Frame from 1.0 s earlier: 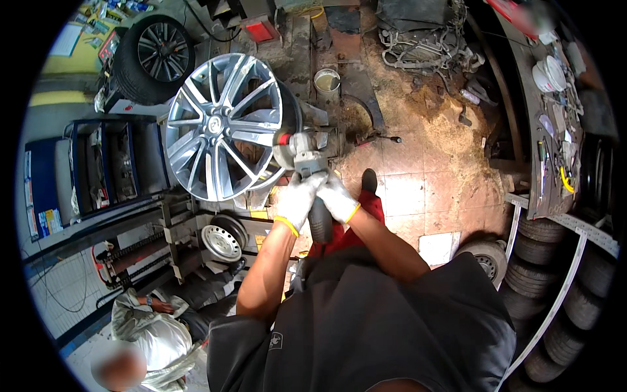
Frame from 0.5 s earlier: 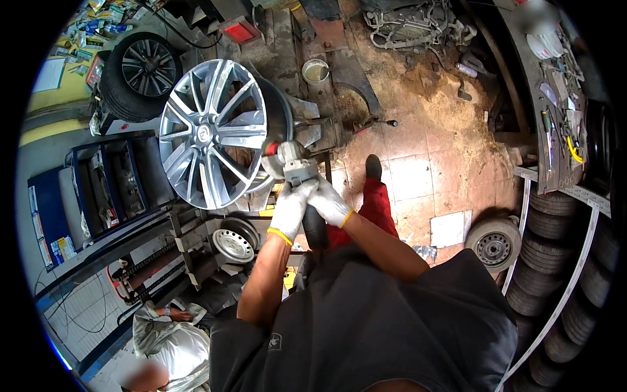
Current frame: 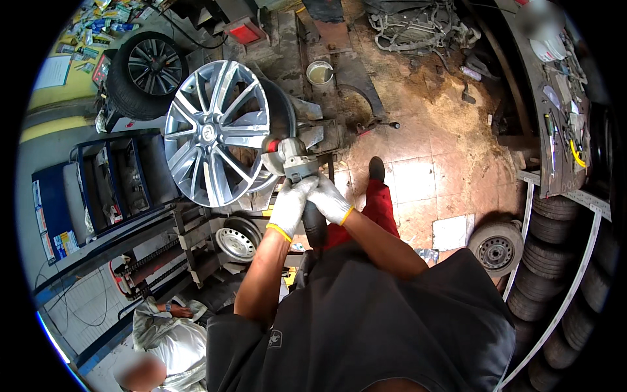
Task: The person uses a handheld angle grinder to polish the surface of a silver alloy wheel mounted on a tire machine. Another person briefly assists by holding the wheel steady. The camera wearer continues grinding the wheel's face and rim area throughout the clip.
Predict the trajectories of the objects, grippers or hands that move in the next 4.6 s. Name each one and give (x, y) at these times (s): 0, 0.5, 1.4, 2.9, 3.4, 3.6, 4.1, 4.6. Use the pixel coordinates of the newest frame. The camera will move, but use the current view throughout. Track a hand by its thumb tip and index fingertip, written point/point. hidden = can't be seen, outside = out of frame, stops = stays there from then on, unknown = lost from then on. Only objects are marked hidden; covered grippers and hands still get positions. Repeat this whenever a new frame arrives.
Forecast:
gray angle grinder: (301, 170) (312, 184) (292, 196) (280, 196) (276, 208) (270, 211) (252, 201) (253, 181)
left hand: (312, 178)/(308, 171) (320, 196)/(317, 186) (298, 213)/(297, 200) (291, 210)/(286, 199) (284, 223)/(286, 210) (273, 225)/(280, 208) (252, 215)/(262, 193) (258, 187)/(265, 170)
right hand: (301, 188)/(298, 171) (310, 204)/(313, 182) (288, 215)/(293, 193) (274, 214)/(274, 196) (277, 226)/(286, 201) (273, 232)/(287, 196) (264, 222)/(267, 177) (262, 205)/(259, 165)

